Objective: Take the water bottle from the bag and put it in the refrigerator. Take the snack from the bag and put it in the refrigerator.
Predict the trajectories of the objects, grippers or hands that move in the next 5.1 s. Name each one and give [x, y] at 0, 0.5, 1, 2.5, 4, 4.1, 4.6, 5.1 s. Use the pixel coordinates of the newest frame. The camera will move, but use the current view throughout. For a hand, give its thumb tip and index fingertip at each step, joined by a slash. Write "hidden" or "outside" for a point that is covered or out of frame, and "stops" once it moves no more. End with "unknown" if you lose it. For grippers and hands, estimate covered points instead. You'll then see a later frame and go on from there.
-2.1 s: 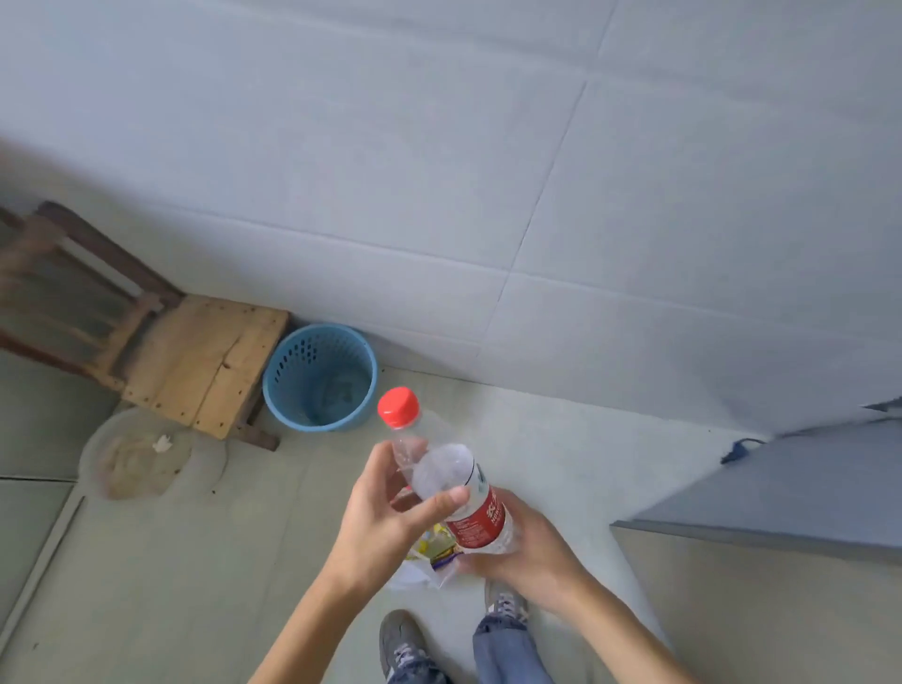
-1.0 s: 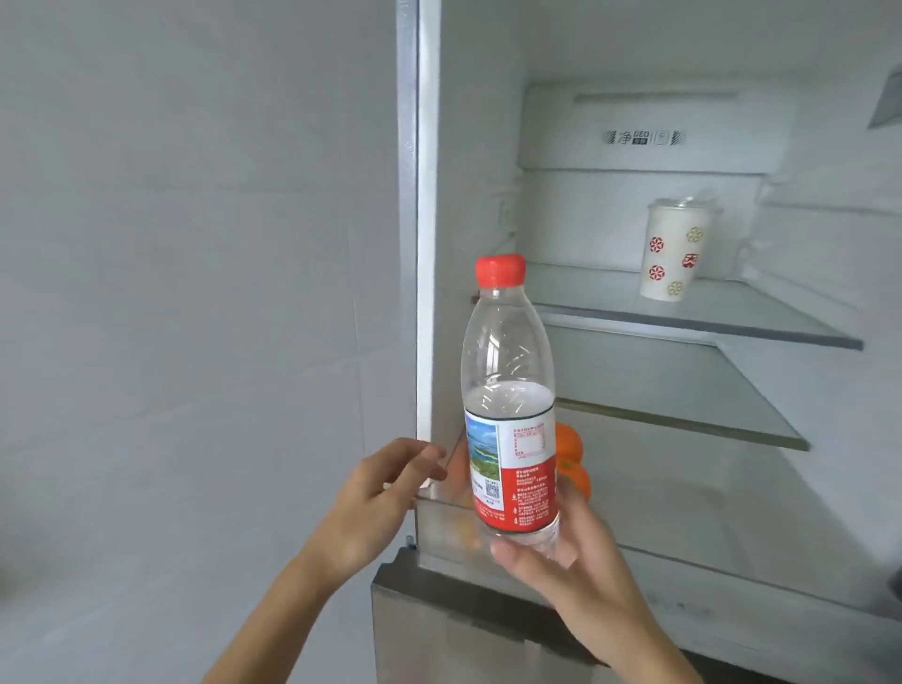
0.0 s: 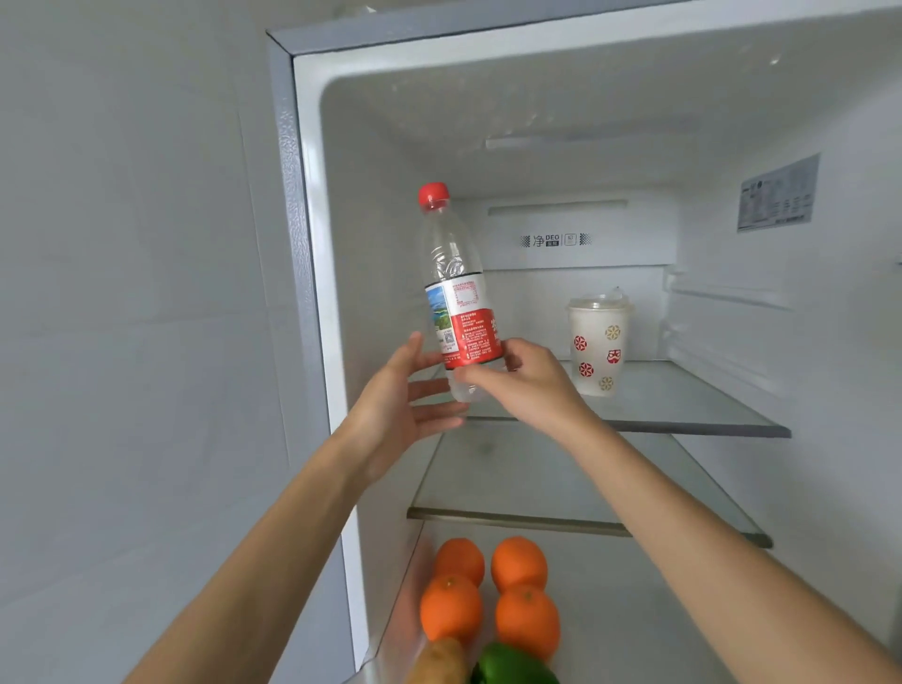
left hand: [425, 336]/[453, 360] [444, 314]/[455, 340] [469, 333]/[464, 353] unknown
right hand: [454, 372]/[467, 362] [448, 368]/[457, 367] [458, 356]/[476, 363] outside outside outside outside outside

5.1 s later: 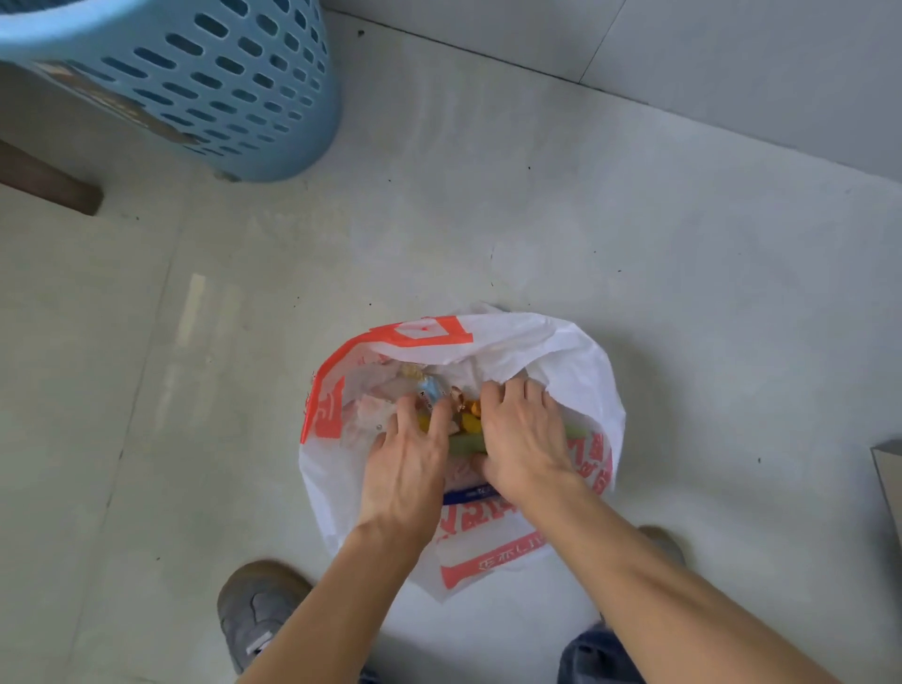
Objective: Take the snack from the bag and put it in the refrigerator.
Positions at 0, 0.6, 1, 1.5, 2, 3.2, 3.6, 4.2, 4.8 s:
white and red plastic bag: [459, 437] outside stops
long green bean pod: [468, 444] [465, 417] hidden hidden hidden hidden hidden hidden hidden
bunch of gold and yellow wrapped candies: [469, 415] [518, 418] hidden hidden hidden hidden hidden hidden hidden
left hand: [429, 478]/[440, 393] [408, 469]/[362, 337] unknown
right hand: [491, 449]/[493, 393] [503, 469]/[525, 426] unknown

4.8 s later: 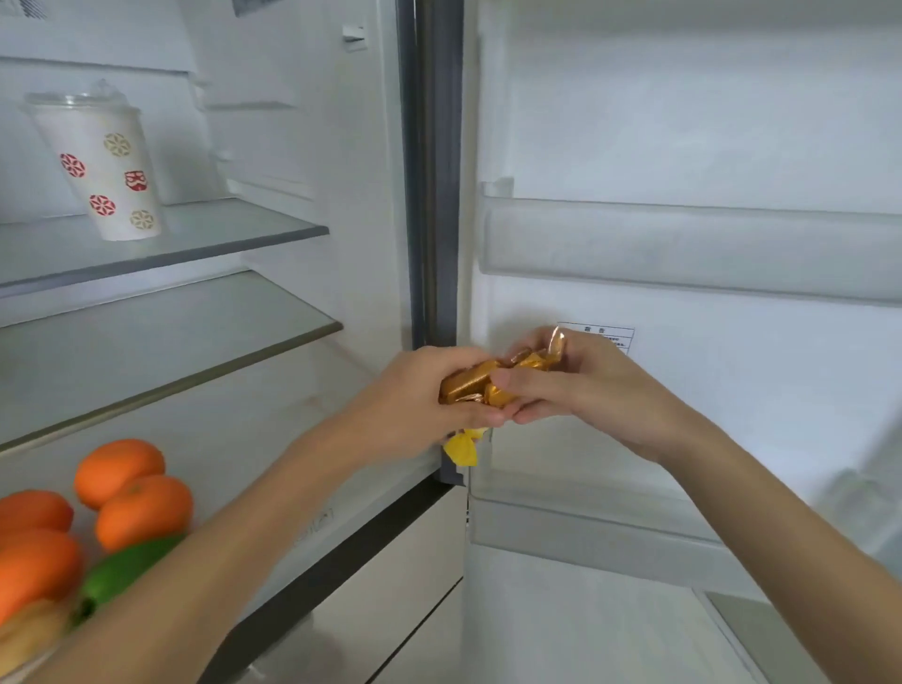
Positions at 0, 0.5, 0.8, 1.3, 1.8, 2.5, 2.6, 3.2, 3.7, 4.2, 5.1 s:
bunch of gold and yellow wrapped candies: [486, 385] [547, 478] [541, 478] [522, 482] stops
clear plastic crisper drawer: [289, 543] [289, 543] [289, 543] [289, 543] [260, 553] [186, 447] [179, 436] [147, 445] [178, 501] stops
left hand: [507, 416]/[507, 389] [525, 488]/[547, 475] [541, 502]/[550, 472] [429, 454]/[429, 440] [204, 573]/[145, 536] [144, 437]/[72, 403] [138, 427]/[73, 396] [80, 490]/[35, 439] outside unknown
right hand: [496, 380]/[499, 376] [563, 504]/[574, 477] [563, 493]/[566, 474] [444, 429]/[428, 411] [292, 532]/[275, 525] [226, 443]/[211, 421] [224, 433]/[209, 412] [205, 473]/[185, 464] outside unknown

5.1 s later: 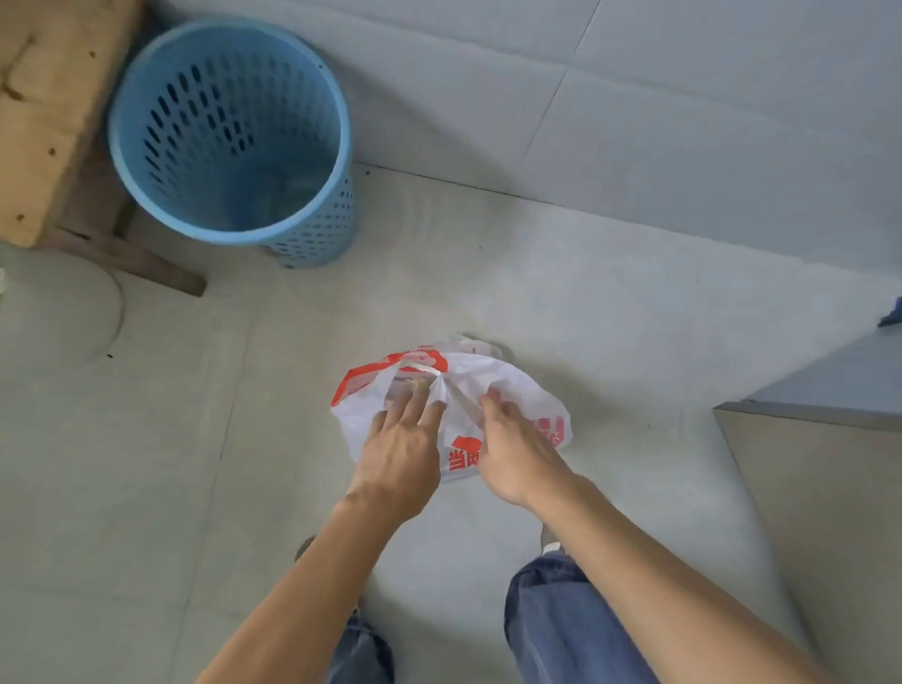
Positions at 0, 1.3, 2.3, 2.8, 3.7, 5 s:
white and red plastic bag: [451, 409] [440, 395] [440, 395] [440, 395] hidden hidden
light blue wrapped candy: hidden [470, 364] [502, 434] hidden hidden hidden
left hand: [419, 445]/[437, 402] [424, 431]/[415, 428] [426, 447]/[434, 429] unknown
right hand: [489, 442]/[481, 399] [461, 373]/[471, 377] [486, 435]/[491, 420] unknown

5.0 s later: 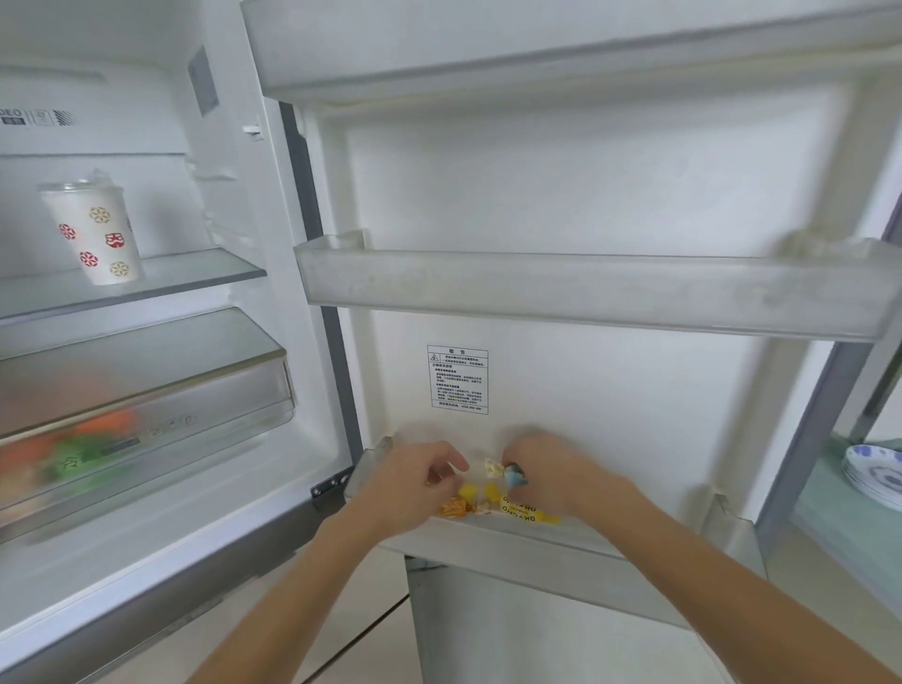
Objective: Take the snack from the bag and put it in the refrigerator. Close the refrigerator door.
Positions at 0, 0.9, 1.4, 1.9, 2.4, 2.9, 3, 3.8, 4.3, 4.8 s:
yellow wrapped candy: [519, 509] [514, 505] [475, 526] [475, 526] [475, 526] hidden hidden hidden hidden hidden
light blue wrapped candy: [513, 477] [542, 490] [540, 510] [540, 510] [540, 510] hidden hidden hidden hidden hidden
refrigerator door: [592, 293] [592, 293] [592, 293] [602, 300] [436, 374] [52, 547] outside outside outside outside
left hand: [459, 471]/[466, 464] [503, 484]/[512, 480] [408, 547]/[419, 514] outside outside outside unknown
right hand: [514, 485]/[518, 479] [551, 491]/[536, 471] [666, 311]/[668, 241] [642, 393]/[618, 278] unknown

